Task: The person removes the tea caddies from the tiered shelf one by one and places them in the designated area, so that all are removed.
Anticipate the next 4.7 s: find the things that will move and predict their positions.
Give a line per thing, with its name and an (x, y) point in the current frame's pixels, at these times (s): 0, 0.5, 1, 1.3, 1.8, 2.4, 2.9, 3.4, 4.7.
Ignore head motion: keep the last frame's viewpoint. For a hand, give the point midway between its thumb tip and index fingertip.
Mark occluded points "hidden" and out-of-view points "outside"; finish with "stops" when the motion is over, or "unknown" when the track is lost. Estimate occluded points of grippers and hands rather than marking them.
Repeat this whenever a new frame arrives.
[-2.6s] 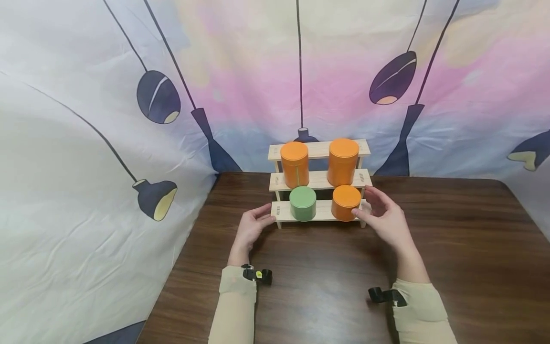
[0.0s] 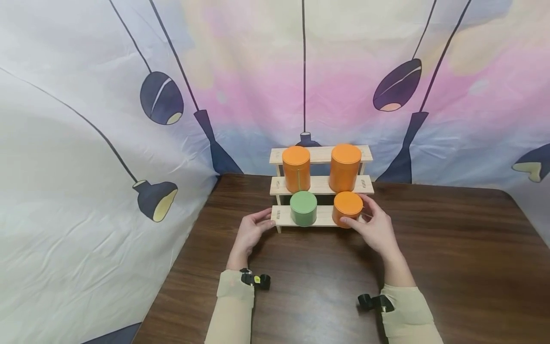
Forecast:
short orange tea caddy: (347, 209) (351, 210) (357, 209) (367, 207) (380, 205) (396, 205) (393, 198) (388, 193) (389, 195)
right hand: (343, 206) (348, 206) (355, 204) (365, 202) (380, 202) (396, 202) (392, 194) (387, 188) (387, 190)

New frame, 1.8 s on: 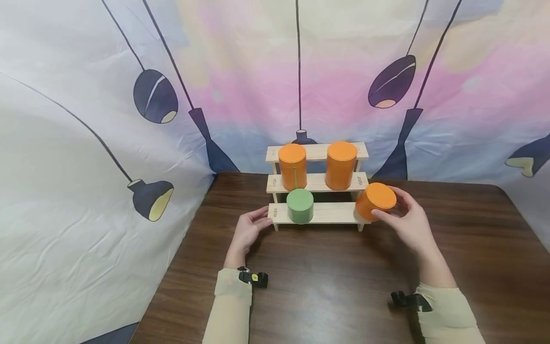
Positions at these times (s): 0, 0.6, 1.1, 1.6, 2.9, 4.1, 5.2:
short orange tea caddy: (376, 202) (391, 201) (389, 194) (384, 189) stops
right hand: (376, 198) (392, 198) (388, 191) stops

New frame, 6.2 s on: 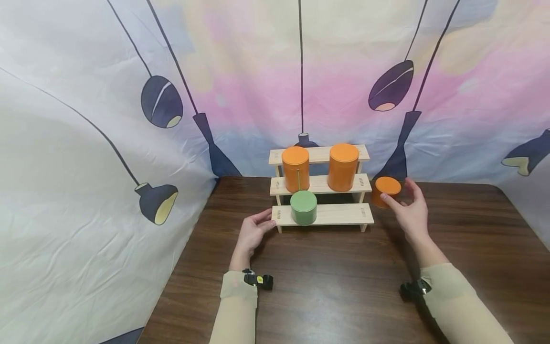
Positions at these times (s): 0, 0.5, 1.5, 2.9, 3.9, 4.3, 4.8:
right hand: (391, 186) (385, 189) (369, 196) (350, 201) (332, 201) (325, 202) (318, 201)

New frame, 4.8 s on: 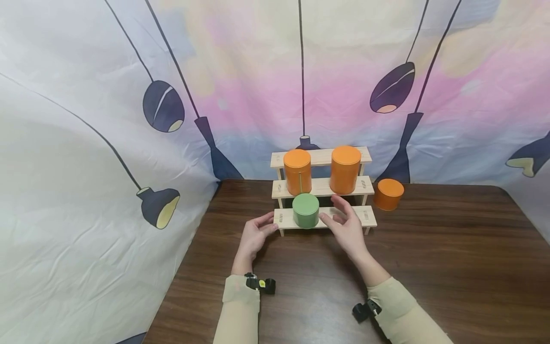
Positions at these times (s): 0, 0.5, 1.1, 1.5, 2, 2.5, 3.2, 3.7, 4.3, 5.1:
right hand: (320, 204) (313, 207) (308, 208) (304, 208) (302, 206) (303, 206) (302, 208) stops

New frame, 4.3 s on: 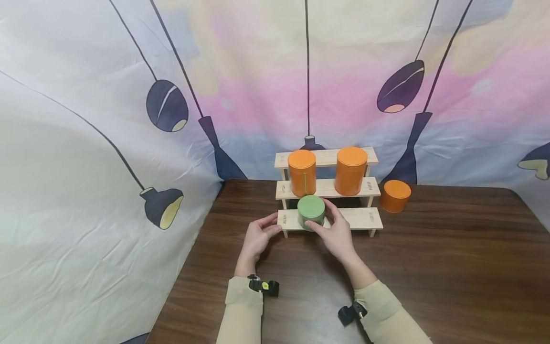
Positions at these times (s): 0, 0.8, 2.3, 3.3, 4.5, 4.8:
short green tea caddy: (311, 212) (314, 213) (333, 218) (369, 209) (430, 198) (431, 201)
right hand: (306, 210) (310, 211) (331, 213) (370, 204) (432, 196) (433, 199)

